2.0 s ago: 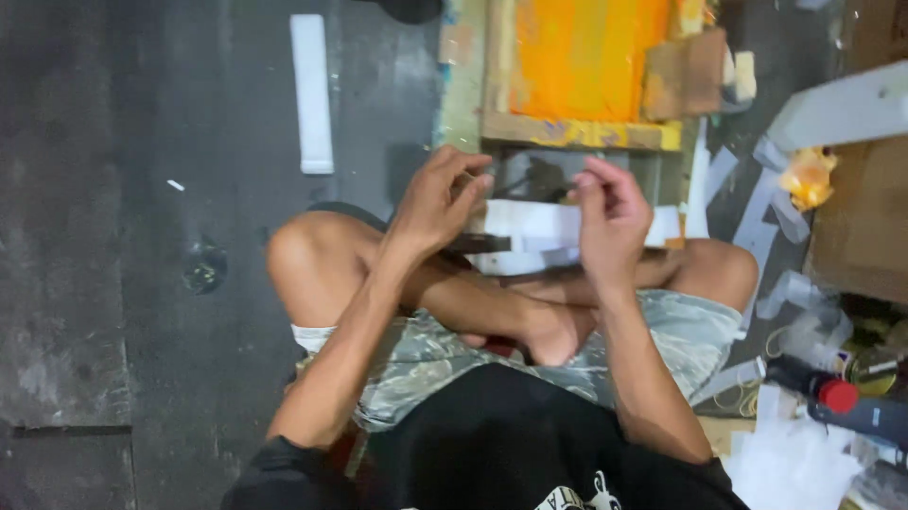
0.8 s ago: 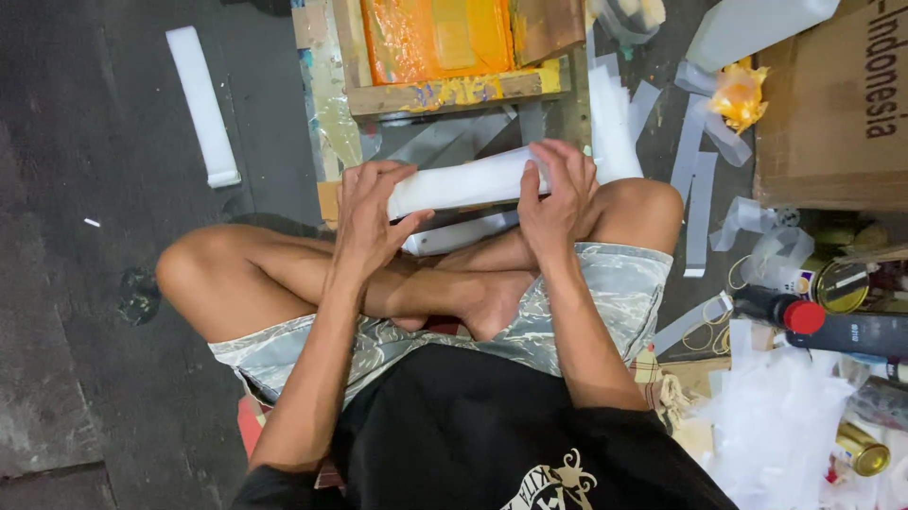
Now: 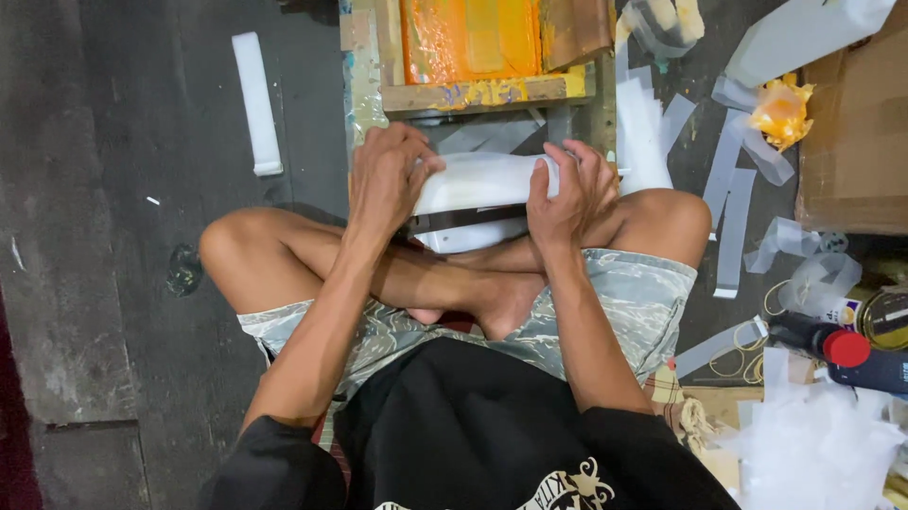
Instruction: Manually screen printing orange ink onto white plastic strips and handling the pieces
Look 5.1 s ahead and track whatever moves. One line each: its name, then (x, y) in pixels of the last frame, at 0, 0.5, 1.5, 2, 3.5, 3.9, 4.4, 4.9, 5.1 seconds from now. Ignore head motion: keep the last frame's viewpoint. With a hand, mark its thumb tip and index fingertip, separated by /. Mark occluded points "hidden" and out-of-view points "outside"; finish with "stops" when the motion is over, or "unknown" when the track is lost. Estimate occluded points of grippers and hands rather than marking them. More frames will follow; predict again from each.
stack of white plastic strips: (480, 183) (483, 188) (499, 184) (491, 182) (484, 181) stops
single translucent plastic strip: hidden (487, 160) (540, 153) (532, 133) (500, 140) (478, 139) (493, 156) (508, 156) (501, 145)
left hand: (438, 164)/(432, 168) (466, 149)/(470, 152) (455, 208)/(462, 166) (507, 171)/(466, 97) (406, 139)/(405, 116) (387, 133)/(384, 118) (490, 141)/(476, 95) (441, 156)/(452, 156) (423, 151)/(427, 121)
right hand: (540, 161)/(545, 149) (517, 171)/(521, 167) (540, 203)/(557, 154) (529, 170)/(540, 150) (572, 142)/(598, 87) (567, 150)/(565, 131) (554, 147)/(547, 132) (607, 145)/(604, 129) (605, 139)/(602, 123)

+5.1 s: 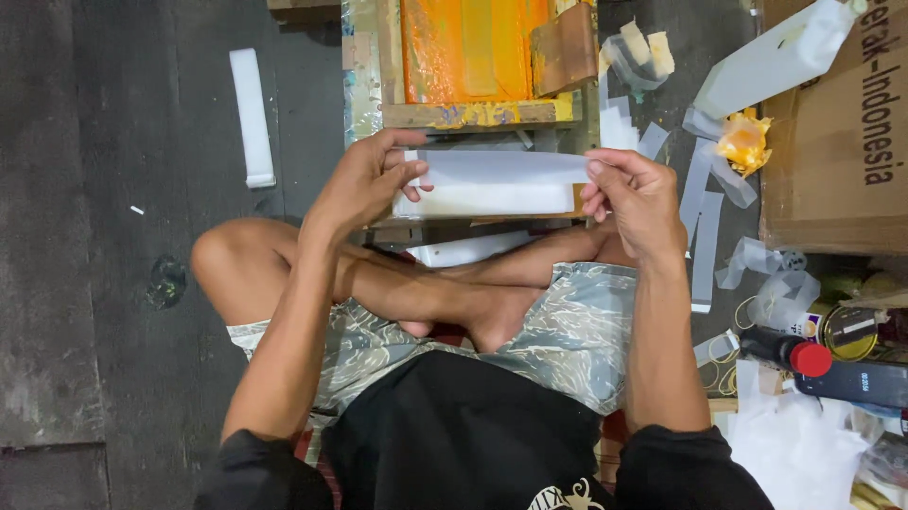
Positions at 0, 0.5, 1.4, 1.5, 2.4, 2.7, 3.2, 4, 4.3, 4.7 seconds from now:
single translucent plastic strip: (497, 167) (489, 159) (486, 123) (473, 126) (468, 128) (479, 148) (522, 201) (484, 148) (485, 100) (486, 79)
wooden printing screen with orange ink: (472, 35) (472, 35) (472, 35) (472, 35) (472, 35) (472, 35) (475, 30) outside outside outside
left hand: (423, 171)/(427, 143) (403, 151)/(417, 142) (404, 167)/(418, 158) (420, 174)/(435, 166) (467, 124)/(467, 146) (443, 113)/(445, 99) (412, 133)/(390, 103) outside outside outside
right hand: (592, 165)/(590, 151) (582, 161)/(583, 148) (596, 128)/(583, 110) (559, 130)/(559, 114) (485, 189)/(534, 128) (501, 190)/(520, 149) (556, 210)/(542, 205) (498, 177)/(482, 165) (479, 143)/(489, 110) (480, 144)/(487, 115)

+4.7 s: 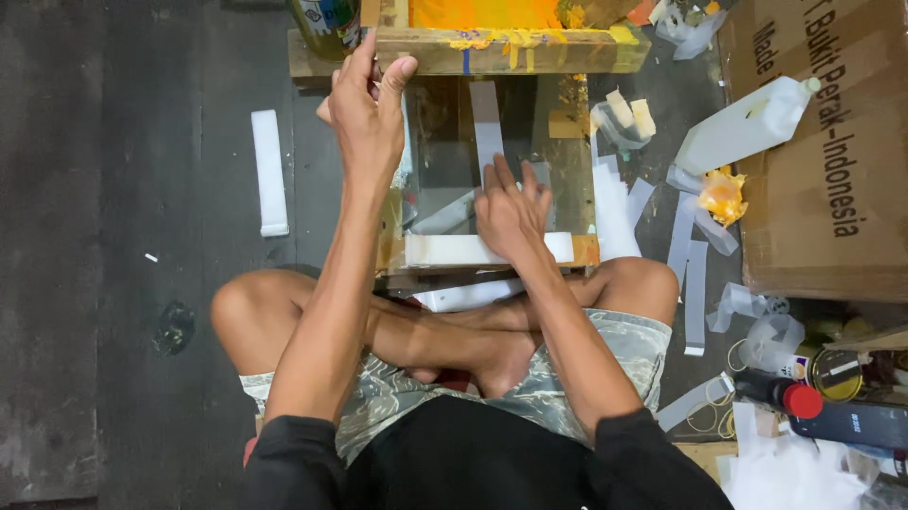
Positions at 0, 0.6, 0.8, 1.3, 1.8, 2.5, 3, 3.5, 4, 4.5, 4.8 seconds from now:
single translucent plastic strip: (488, 139) (479, 127) (487, 123) (484, 125) (484, 125) (485, 161) hidden hidden hidden hidden hidden
wooden printing screen with orange ink: (497, 20) (494, 4) (497, 7) (495, 9) (495, 11) (487, 66) (480, 94) (483, 116) stops
left hand: (408, 62)/(374, 27) (397, 49)/(374, 11) (399, 48)/(374, 10) (399, 53)/(375, 14) (401, 54)/(376, 15) (412, 139)/(397, 107) (414, 190)/(397, 158) (453, 282)/(464, 235) (436, 253)/(442, 237) (448, 254)/(438, 215) (442, 248)/(441, 232)
right hand: (482, 196)/(488, 169) (487, 203)/(483, 182) (488, 200)/(487, 181) (485, 203)/(483, 180) (482, 203)/(482, 180) (514, 216)/(505, 196) (512, 220)/(505, 202) (520, 272)/(510, 237) (534, 250)/(530, 237) (544, 242)/(540, 216) (553, 243)/(541, 226)

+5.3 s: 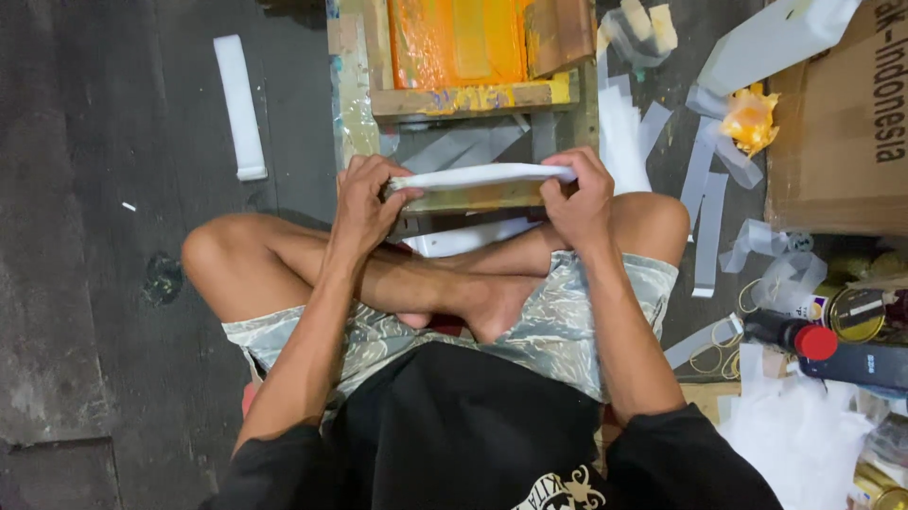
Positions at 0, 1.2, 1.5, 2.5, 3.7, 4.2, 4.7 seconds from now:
brown wooden squeegee: (560, 35) (560, 35) (560, 35) (560, 35) (555, 13) outside (478, 45)
left hand: (418, 195)/(411, 184) (435, 208)/(446, 168) (443, 199)/(433, 157) (439, 213)/(447, 180) (400, 26)/outside (397, 5)/outside (392, 2)/outside
right hand: (553, 179)/(546, 165) (535, 203)/(537, 186) (531, 200)/(543, 158) (531, 206)/(531, 164) (547, 49)/(564, 39) outside (488, 73)/(481, 38)

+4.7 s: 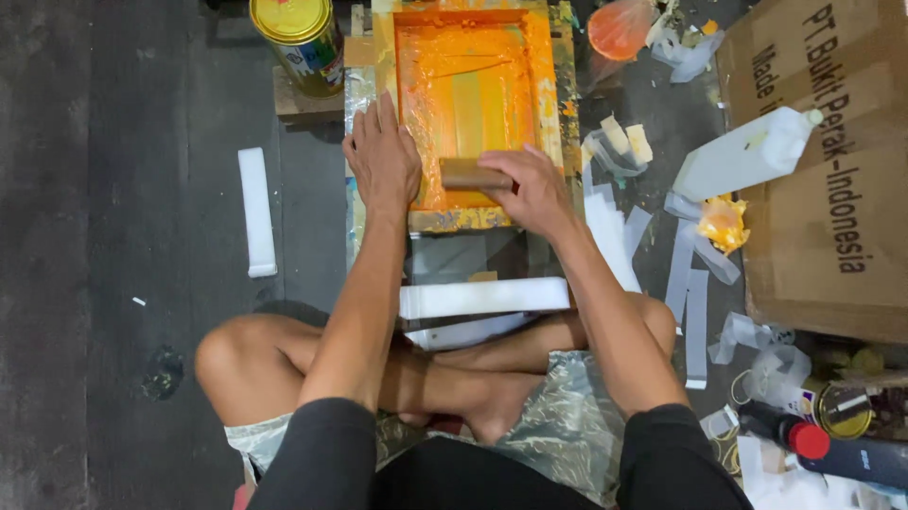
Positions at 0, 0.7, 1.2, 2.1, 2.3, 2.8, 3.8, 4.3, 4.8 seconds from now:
brown wooden squeegee: (477, 173) (486, 191) (470, 81) (482, 207) (483, 197) (481, 97) (482, 203) (482, 132) (472, 128)
left hand: (401, 129)/(384, 94) (403, 142)/(387, 111) (400, 122)/(388, 93) (403, 143)/(387, 114) (402, 144)/(386, 113) (403, 131)/(387, 103) (404, 143)/(386, 115) stops
right hand: (485, 190)/(479, 162) (495, 189)/(490, 179) (488, 93)/(481, 78) (484, 215)/(484, 188) (484, 206)/(488, 190) (485, 112)/(487, 87) (489, 203)/(486, 191) (490, 144)/(483, 126) (482, 136)/(479, 119)

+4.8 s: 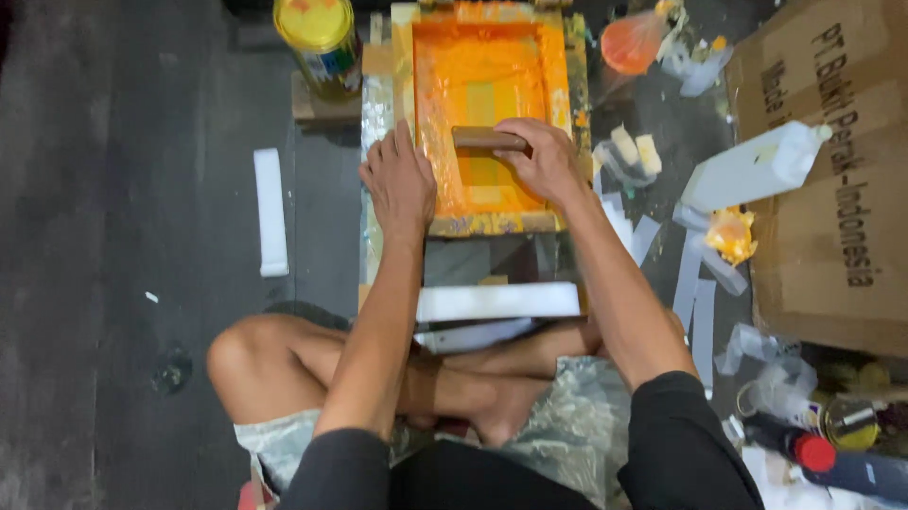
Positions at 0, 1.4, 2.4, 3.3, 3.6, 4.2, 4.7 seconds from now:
brown wooden squeegee: (490, 139) (488, 102) (493, 209) (488, 157) (495, 203) (498, 141) (488, 135)
right hand: (498, 146)/(495, 130) (494, 112)/(492, 93) (500, 215)/(496, 202) (498, 166)/(497, 152) (505, 213)/(505, 196) (505, 152)/(510, 132) (504, 141)/(497, 128)

